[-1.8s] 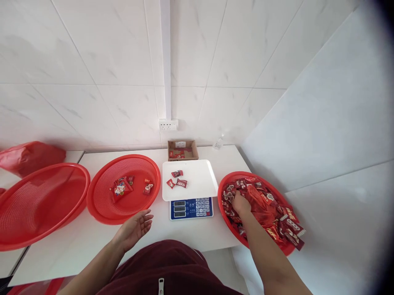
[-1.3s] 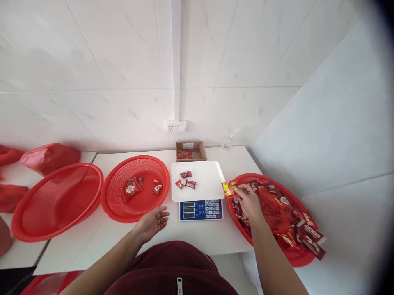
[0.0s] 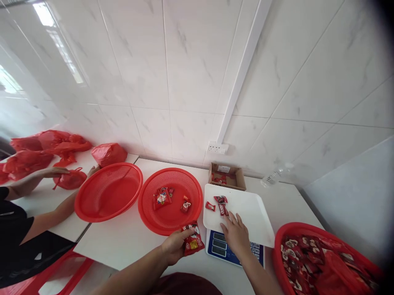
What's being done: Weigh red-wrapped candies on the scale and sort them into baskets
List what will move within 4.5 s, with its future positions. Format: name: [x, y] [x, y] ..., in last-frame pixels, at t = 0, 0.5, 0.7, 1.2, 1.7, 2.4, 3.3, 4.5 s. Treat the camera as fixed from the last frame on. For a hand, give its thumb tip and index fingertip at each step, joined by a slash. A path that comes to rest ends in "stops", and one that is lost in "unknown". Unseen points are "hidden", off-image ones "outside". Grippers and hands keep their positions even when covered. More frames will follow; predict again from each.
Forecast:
red and yellow snack packet: [192, 238] [206, 237] [206, 237] [224, 219] [227, 216] [231, 212] stops
left hand: [196, 227]/[197, 229] [211, 228]/[210, 230] [209, 225]/[206, 228] [202, 229]/[199, 229] [190, 232]/[188, 236] [193, 232]/[190, 234] [200, 238]/[196, 238] [193, 238]/[190, 239]
right hand: [221, 223]/[219, 216] [212, 239]/[209, 234] [212, 239]/[209, 234] [223, 227]/[222, 215] [208, 214]/[207, 203] [288, 254]/[291, 250] [279, 249]/[281, 242] [267, 229]/[265, 221]

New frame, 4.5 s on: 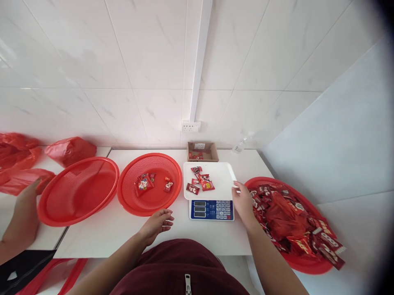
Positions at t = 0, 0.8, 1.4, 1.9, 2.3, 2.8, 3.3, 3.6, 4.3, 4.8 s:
small orange-red candy: hidden hidden [209, 186] [190, 178] hidden hidden hidden hidden hidden hidden
left hand: [173, 212]/[172, 214] [180, 211]/[177, 213] [178, 212]/[176, 213] [162, 214]/[162, 216] [162, 212]/[162, 214] [157, 214]/[158, 216] [155, 215]/[158, 220] [142, 205]/[143, 211] [118, 198]/[101, 192] [124, 191]/[118, 182]
right hand: [233, 188]/[232, 183] [245, 206]/[242, 199] [210, 187]/[210, 184] [188, 180]/[191, 172] [188, 189]/[189, 175] [197, 183]/[200, 173] [217, 191]/[222, 183] [222, 203]/[225, 197] [196, 211]/[196, 210] [182, 225]/[182, 223]

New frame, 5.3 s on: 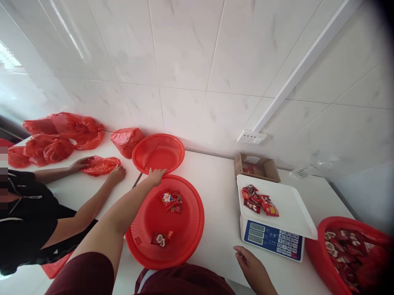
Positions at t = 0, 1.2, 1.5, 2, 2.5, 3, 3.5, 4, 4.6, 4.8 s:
small red plastic basket: [158, 154] [198, 169] [209, 173] [212, 182] stops
large red mesh basket: [165, 221] [138, 193] stops
red and yellow snack packet: [268, 206] [268, 206] [268, 206] [264, 204] [261, 201] [199, 194] stops
small orange-red candy: hidden hidden hidden hidden [249, 193] [249, 193] [254, 197] [208, 186] stops
small dark red candy: [250, 190] [250, 190] [250, 190] [250, 190] [250, 190] [246, 178] hidden hidden hidden hidden
left hand: [159, 180]/[166, 170] [199, 197]/[204, 190] [215, 203]/[219, 197] [222, 228]/[225, 218] [228, 229]/[232, 220] [222, 232]/[224, 215] [220, 236]/[223, 220] [220, 233]/[224, 220] [260, 240]/[262, 236] [268, 243]/[271, 240]
right hand: [237, 253]/[232, 249] [251, 260]/[245, 255] [273, 256]/[265, 248] [250, 204]/[255, 189] [264, 201]/[262, 200] [247, 180]/[248, 172] [256, 197]/[251, 196] [273, 198]/[268, 191] [331, 257]/[332, 250] [322, 246]/[333, 238]

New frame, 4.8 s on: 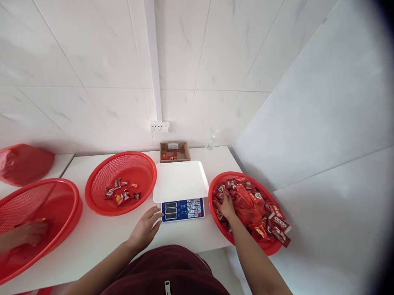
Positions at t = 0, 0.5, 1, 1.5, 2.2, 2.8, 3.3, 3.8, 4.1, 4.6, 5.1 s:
large red snack packet: hidden hidden hidden hidden [185, 216] [158, 214] [160, 212] [156, 213] [156, 214] [156, 215] [153, 219]
dark red candy with white print: hidden hidden hidden [228, 205] [185, 199] [181, 176] stops
left hand: [159, 221]/[164, 216] [170, 222]/[175, 217] [178, 220]/[182, 215] [175, 220]/[179, 215] [186, 210]/[188, 207] [159, 205]/[163, 204] [161, 205]/[164, 201] [158, 205]/[160, 203] [158, 205]/[161, 203] [155, 202]/[161, 203] [153, 206]/[159, 208]
right hand: [216, 200]/[223, 191] [221, 199]/[219, 193] [228, 194]/[230, 183] [226, 206]/[221, 204] [185, 197]/[185, 193] [206, 185]/[210, 178] [216, 210]/[217, 204] [216, 211]/[216, 201] [223, 206]/[221, 200] [217, 203]/[220, 192] [222, 201]/[219, 199]

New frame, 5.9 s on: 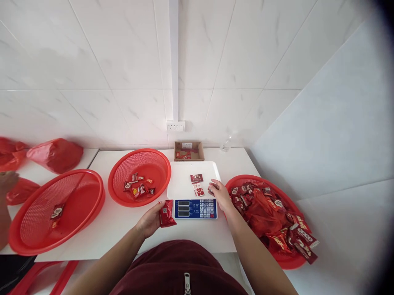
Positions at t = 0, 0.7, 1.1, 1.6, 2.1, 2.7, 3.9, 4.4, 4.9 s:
large red snack packet: [167, 214] [160, 204] [165, 212] [167, 213] [164, 215] [169, 212] [182, 175] stops
small maroon candy: [212, 190] [202, 182] stops
red candy with yellow lettering: hidden hidden hidden [243, 198] [197, 189] [189, 187] stops
maroon and white candy packet: hidden hidden hidden hidden [199, 196] [220, 198] [242, 204] hidden hidden
left hand: [166, 201]/[170, 204] [160, 194]/[163, 194] [168, 202]/[169, 204] [168, 202]/[171, 205] [165, 203]/[167, 206] [168, 203]/[170, 203] [170, 204]/[170, 205] [169, 207]/[169, 206] [166, 207]/[167, 208]
right hand: [208, 185]/[209, 179] [227, 202]/[231, 193] [227, 204]/[230, 196] [238, 197]/[241, 193] [195, 181]/[194, 181] [221, 185]/[218, 183] [242, 204]/[241, 198] [231, 207]/[231, 200] [228, 205]/[229, 201]

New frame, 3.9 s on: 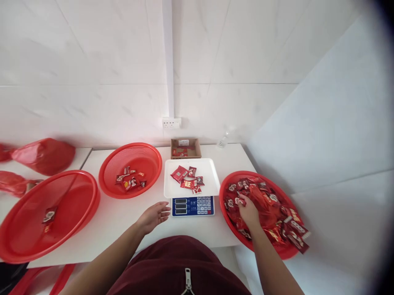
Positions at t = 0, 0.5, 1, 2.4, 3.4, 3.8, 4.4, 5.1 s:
long dark red candy: hidden hidden hidden hidden [201, 176] [199, 179] [213, 176] [195, 187]
left hand: [168, 204]/[168, 205] [168, 207]/[167, 206] [165, 207]/[165, 207] [167, 209]/[167, 208] [164, 212]/[163, 212] [167, 211]/[165, 210] [164, 211]/[163, 212] [161, 217]/[161, 216]
right hand: [241, 201]/[239, 194] [230, 204]/[229, 197] [227, 202]/[227, 198] [224, 197]/[224, 194] [203, 172]/[208, 165] [201, 185]/[202, 175] [219, 177]/[219, 174] [200, 189]/[196, 188]

